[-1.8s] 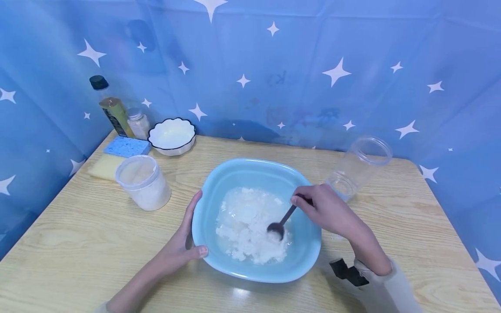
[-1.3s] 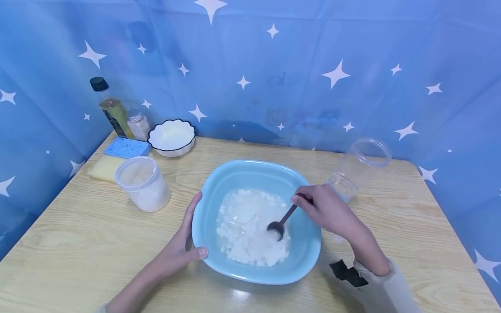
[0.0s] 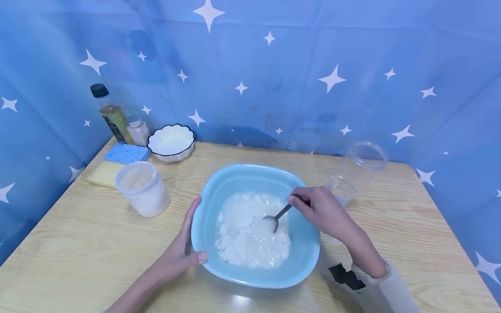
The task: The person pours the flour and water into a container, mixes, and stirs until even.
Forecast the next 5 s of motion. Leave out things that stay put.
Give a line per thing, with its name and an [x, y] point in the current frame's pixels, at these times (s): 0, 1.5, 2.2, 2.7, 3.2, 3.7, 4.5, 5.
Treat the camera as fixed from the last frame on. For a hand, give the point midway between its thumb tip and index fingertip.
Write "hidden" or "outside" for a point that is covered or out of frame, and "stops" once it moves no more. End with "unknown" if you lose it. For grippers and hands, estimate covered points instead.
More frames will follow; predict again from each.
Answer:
dark brown spoon: [283, 211] [291, 211] [286, 222] [279, 213] [277, 213] [281, 225] [286, 219] [293, 200]
right hand: [296, 203] [302, 203] [293, 213] [289, 208] [292, 205] [294, 208] [296, 206] [307, 192]

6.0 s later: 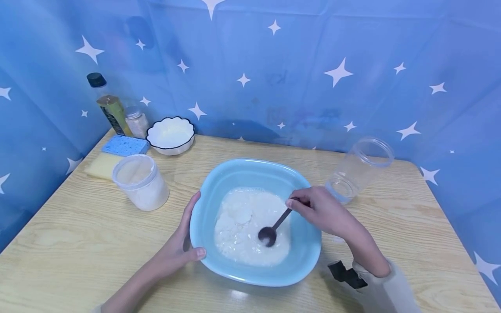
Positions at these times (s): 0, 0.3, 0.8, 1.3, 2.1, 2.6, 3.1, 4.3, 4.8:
dark brown spoon: [281, 219] [279, 210] [276, 209] [288, 199] [280, 194] [276, 203] [278, 197] [268, 205] [274, 196]
right hand: [296, 205] [294, 201] [292, 201] [301, 194] [295, 193] [291, 198] [291, 196] [285, 199] [287, 197]

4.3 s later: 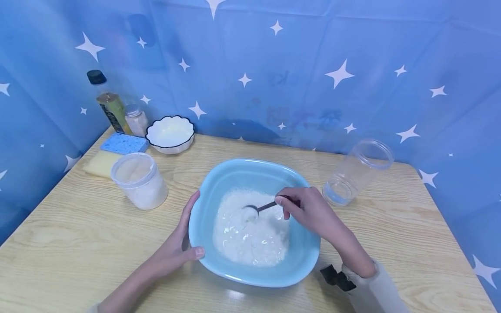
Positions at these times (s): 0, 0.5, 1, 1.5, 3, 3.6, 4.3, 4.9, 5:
dark brown spoon: [268, 205] [274, 196] [271, 199] [265, 206] [259, 226] [259, 225] [269, 234] [274, 219] [274, 210]
right hand: [285, 200] [287, 198] [283, 201] [282, 203] [280, 222] [277, 225] [290, 229] [293, 219] [289, 217]

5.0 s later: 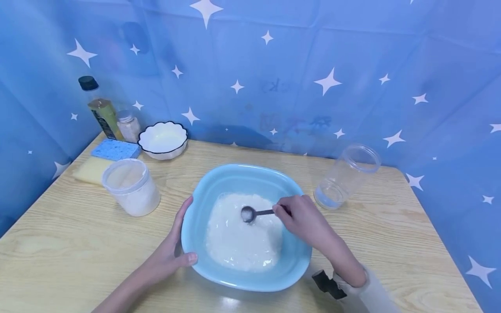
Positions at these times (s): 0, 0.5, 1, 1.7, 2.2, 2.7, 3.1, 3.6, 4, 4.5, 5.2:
dark brown spoon: [266, 212] [275, 206] [275, 221] [247, 228] [283, 229] [250, 233] [259, 231] [265, 229] [278, 218] [248, 230] [252, 234]
right hand: [281, 219] [289, 212] [291, 222] [268, 231] [297, 229] [269, 231] [275, 236] [282, 231] [292, 221] [263, 236] [273, 234]

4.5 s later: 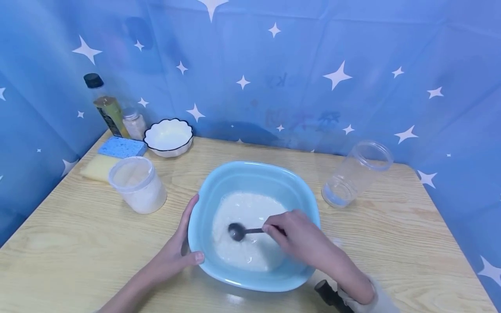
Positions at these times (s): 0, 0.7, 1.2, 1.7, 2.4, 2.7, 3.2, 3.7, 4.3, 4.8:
dark brown spoon: [255, 230] [259, 234] [274, 217] [281, 222] [284, 240] [256, 216] [270, 245] [290, 199] [283, 239] [294, 210]
right hand: [271, 236] [280, 234] [291, 226] [295, 229] [295, 238] [276, 219] [288, 238] [307, 197] [300, 222] [309, 200]

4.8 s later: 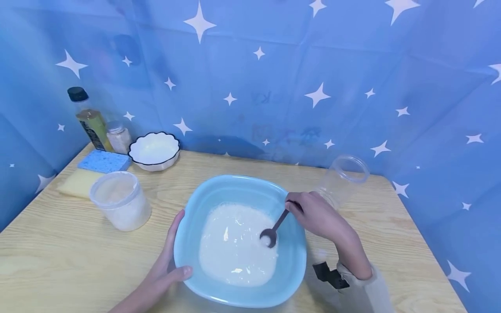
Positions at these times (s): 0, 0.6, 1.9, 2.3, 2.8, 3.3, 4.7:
dark brown spoon: [280, 220] [263, 202] [255, 233] [271, 207] [251, 205] [238, 215] [280, 232]
right hand: [294, 210] [276, 198] [274, 220] [289, 200] [267, 202] [256, 212] [296, 225]

